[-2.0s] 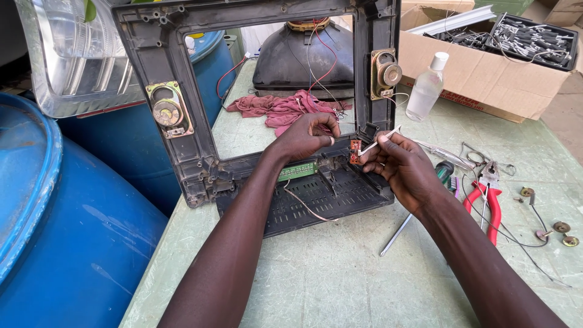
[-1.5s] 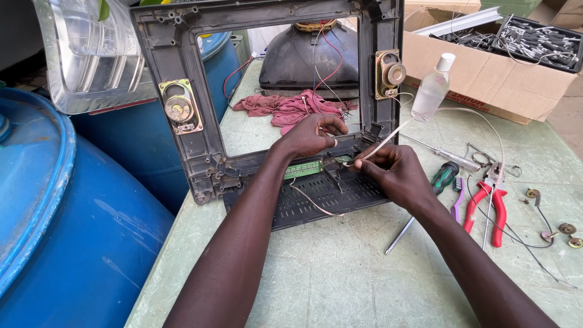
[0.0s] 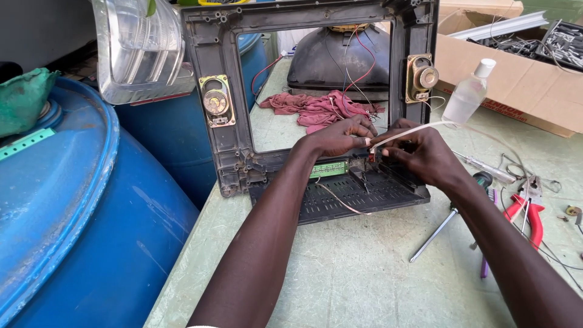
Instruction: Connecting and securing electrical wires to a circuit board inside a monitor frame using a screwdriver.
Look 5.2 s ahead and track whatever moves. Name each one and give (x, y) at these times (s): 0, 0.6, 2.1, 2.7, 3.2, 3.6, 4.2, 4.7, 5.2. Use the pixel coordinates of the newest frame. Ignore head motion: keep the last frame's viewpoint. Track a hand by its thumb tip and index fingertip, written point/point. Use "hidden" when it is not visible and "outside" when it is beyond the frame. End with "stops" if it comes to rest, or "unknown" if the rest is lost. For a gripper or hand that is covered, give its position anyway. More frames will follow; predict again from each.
small circuit board with white ribbon cable: (372, 155) (366, 164) (375, 176) (372, 178) (360, 171) stops
left hand: (372, 148)/(379, 150) (372, 141)/(383, 143) (359, 137)/(368, 135) (343, 153)/(347, 158) (343, 152)/(349, 154) (346, 156)/(347, 153) (347, 167)/(346, 150) (355, 167)/(355, 144) (354, 167)/(357, 142)
right hand: (381, 154)/(373, 145) (369, 159)/(371, 157) (379, 171)/(378, 168) (378, 174)/(377, 171) (371, 173)/(369, 168) stops

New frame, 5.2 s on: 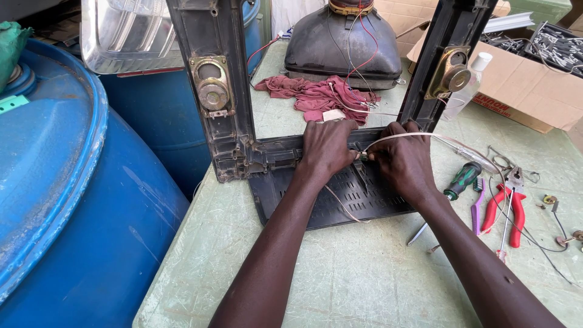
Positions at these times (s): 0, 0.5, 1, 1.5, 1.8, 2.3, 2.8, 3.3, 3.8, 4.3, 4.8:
small circuit board with white ribbon cable: (363, 156) (361, 155) (358, 153) (359, 152) (367, 141) (368, 147) (365, 148) (361, 153) (362, 146) (380, 136) (385, 135)
left hand: (355, 152)/(358, 128) (355, 151)/(358, 126) (347, 148)/(352, 129) (352, 147)/(353, 129) (349, 143)/(355, 124) (364, 142)/(363, 138) (364, 135)/(361, 145) (367, 137)/(356, 153) (361, 131)/(359, 149) (359, 140)/(364, 136) (346, 136)/(358, 134)
right hand: (371, 156)/(368, 155) (370, 153)/(371, 152) (370, 153)/(372, 152) (369, 155)/(371, 153) (375, 147)/(375, 148) (370, 154)/(364, 162) (372, 149)/(367, 148) (360, 157)/(359, 160) (364, 151)/(363, 141) (383, 143)/(381, 138) (388, 142)/(386, 138)

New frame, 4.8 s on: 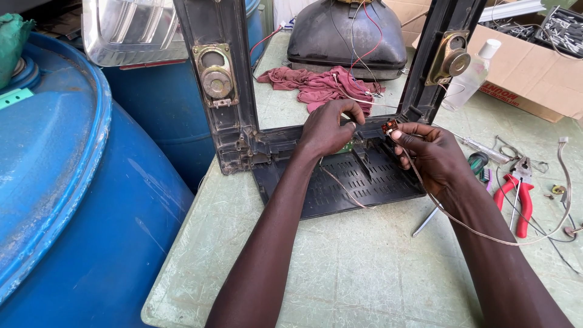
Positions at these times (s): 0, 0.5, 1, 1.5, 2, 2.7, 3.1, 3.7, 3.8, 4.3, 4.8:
small circuit board with white ribbon cable: (390, 127) (392, 126) (392, 122) (406, 121) (409, 133) (467, 127) (476, 134) (450, 171) (424, 169) (379, 156) (369, 149)
left hand: (350, 128)/(362, 126) (352, 127)/(362, 124) (346, 138)/(356, 129) (348, 138)/(359, 129) (346, 138)/(352, 114) (351, 133)/(348, 124) (364, 129)/(360, 125) (356, 134)/(351, 128) (356, 134)/(351, 127) (353, 136)/(358, 121) (353, 142)/(360, 120)
right hand: (393, 134)/(391, 130) (393, 134)/(394, 128) (393, 132)/(393, 119) (402, 135)/(416, 116) (416, 134)/(413, 124) (478, 129)/(470, 118) (474, 138)/(465, 124) (465, 174)/(440, 160) (441, 171)/(420, 160) (385, 157)/(378, 147) (377, 148)/(373, 142)

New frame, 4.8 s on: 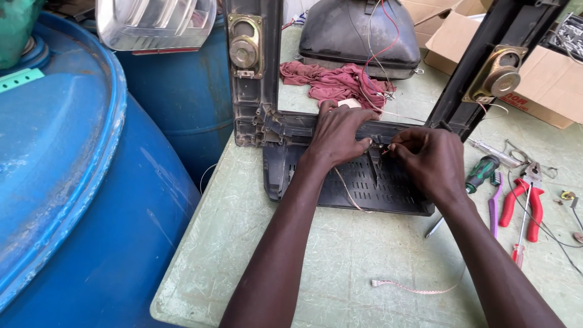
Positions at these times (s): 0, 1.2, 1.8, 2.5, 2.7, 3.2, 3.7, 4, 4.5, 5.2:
small circuit board with white ribbon cable: (386, 149) (401, 168) (400, 170) (390, 156) (384, 149) stops
left hand: (369, 142)/(377, 119) (365, 140)/(375, 120) (364, 139)/(374, 119) (360, 139)/(378, 115) (366, 140)/(375, 119) (370, 147)/(376, 122) (370, 143)/(377, 119) (374, 146)/(386, 117) (380, 144)/(377, 143) (373, 145)/(375, 142)
right hand: (395, 148)/(391, 142) (421, 161)/(380, 148) (417, 162)/(379, 150) (402, 155)/(394, 149) (397, 149)/(392, 143) (393, 149)/(390, 145) (395, 149)/(393, 150) (393, 148)/(391, 146) (391, 149)/(392, 143) (394, 150)/(399, 147)

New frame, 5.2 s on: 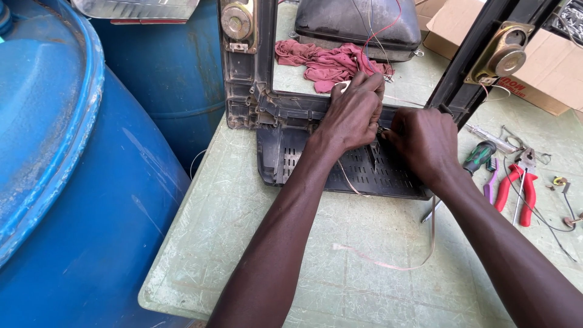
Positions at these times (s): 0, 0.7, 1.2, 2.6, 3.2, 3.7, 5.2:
left hand: (370, 128)/(373, 126) (373, 130)/(385, 97) (376, 127)/(380, 108) (375, 128)/(379, 110) (368, 135)/(380, 110) (369, 129)/(379, 110) (368, 121)/(363, 114)
right hand: (391, 134)/(396, 131) (386, 134)/(394, 130) (393, 139)/(399, 128) (387, 134)/(396, 127) (383, 131)/(393, 128) (383, 132)/(394, 128) (389, 122)/(399, 126)

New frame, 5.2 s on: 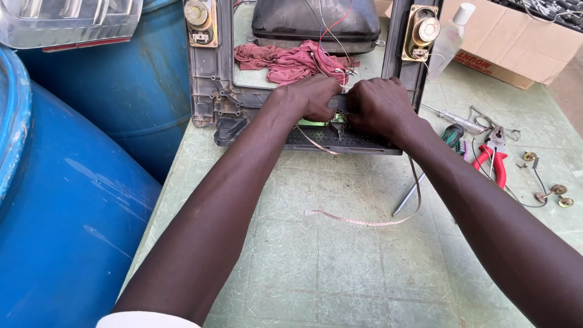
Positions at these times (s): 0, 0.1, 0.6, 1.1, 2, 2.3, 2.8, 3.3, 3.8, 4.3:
left hand: (330, 115)/(325, 108) (330, 115)/(326, 107) (331, 112)/(326, 102) (329, 111)/(328, 104) (335, 112)/(333, 102) (335, 112)/(333, 101) (337, 111)/(333, 102) (338, 111)/(335, 101) (339, 111)/(334, 100) (338, 119)/(330, 109)
right hand: (349, 114)/(360, 117) (349, 113)/(359, 118) (350, 114)/(361, 119) (350, 112)/(358, 117) (361, 122)/(358, 115) (361, 120)/(357, 114) (356, 121)/(356, 113) (358, 119)/(358, 114) (359, 122)/(355, 110) (400, 175)/(396, 141)

